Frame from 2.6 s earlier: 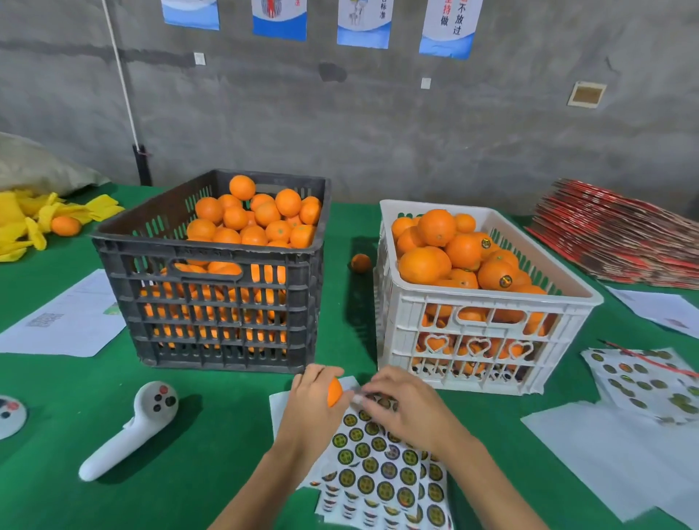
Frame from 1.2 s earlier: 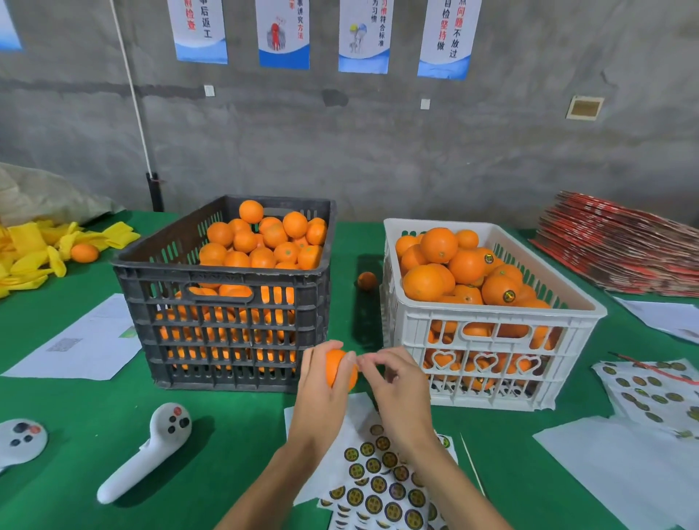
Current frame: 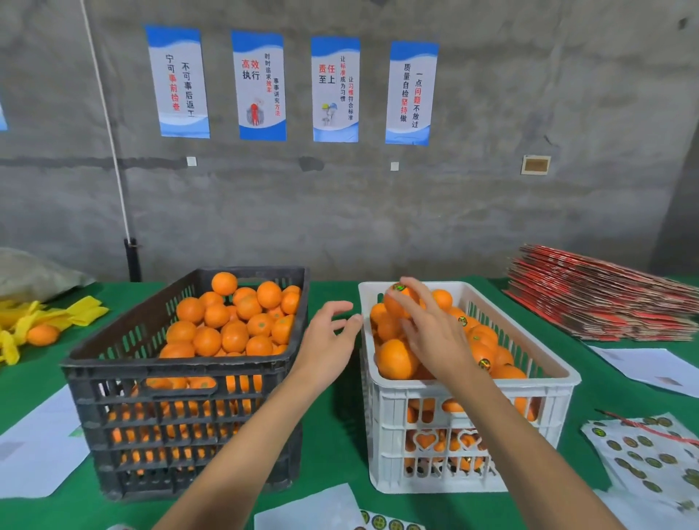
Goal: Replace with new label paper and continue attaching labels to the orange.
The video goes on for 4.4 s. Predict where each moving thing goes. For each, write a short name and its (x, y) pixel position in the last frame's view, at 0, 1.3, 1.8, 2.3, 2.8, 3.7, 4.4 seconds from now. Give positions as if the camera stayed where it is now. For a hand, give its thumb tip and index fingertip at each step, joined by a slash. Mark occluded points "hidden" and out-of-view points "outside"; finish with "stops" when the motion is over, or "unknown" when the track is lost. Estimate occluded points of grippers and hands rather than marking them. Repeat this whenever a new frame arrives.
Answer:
small orange: hidden hidden hidden (255, 297) (242, 283) (248, 502) (239, 508)
small orange: hidden hidden hidden (288, 301) (270, 284) (291, 474) (302, 513)
stack of round label sheets: (388, 522) (388, 522) (388, 522) (388, 522) (388, 522) (388, 522) outside
left hand: (357, 313)/(351, 300) (266, 306)/(265, 275) (273, 305)/(282, 287) (261, 307)/(265, 284) (255, 294)/(252, 269) (275, 517)/(272, 469) (307, 523)/(310, 470)
right hand: (405, 319)/(392, 291) (284, 296)/(274, 288) (291, 291)/(284, 283) (290, 296)/(288, 296) (261, 289)/(281, 271) (277, 495)/(300, 460) outside

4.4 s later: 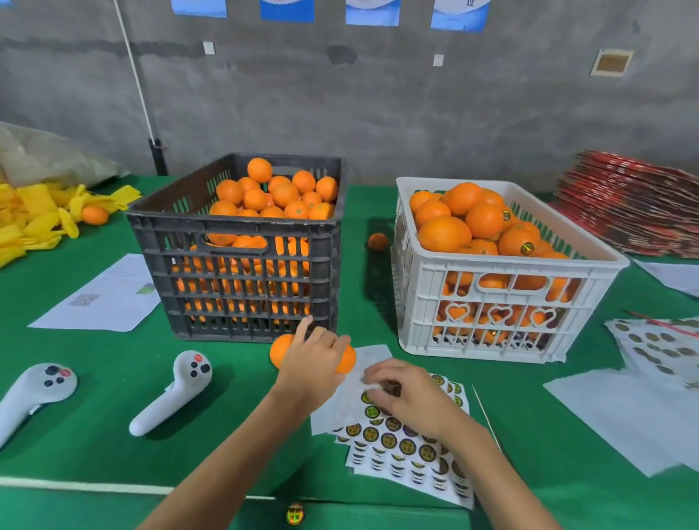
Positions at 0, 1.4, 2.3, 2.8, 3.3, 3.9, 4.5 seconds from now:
small orange: (285, 351) (285, 351) (296, 347) (302, 344) (343, 369) (342, 372) (342, 381)
small orange: (342, 358) (378, 274) hidden hidden hidden hidden hidden
stack of round label sheets: (408, 439) (412, 400) (412, 400) (408, 440) (408, 437) (409, 428) (411, 423)
left hand: (346, 366)/(349, 329) (396, 278)/(390, 258) (332, 322)/(330, 302) (294, 352)/(314, 328) (351, 375)/(338, 350) (347, 379)/(332, 354) (355, 381)/(333, 361)
right hand: (369, 391)/(363, 382) (372, 308)/(394, 261) (454, 262)/(453, 256) (370, 403)/(367, 395) (363, 423)/(362, 411) (348, 424)/(370, 415) (372, 405)/(376, 396)

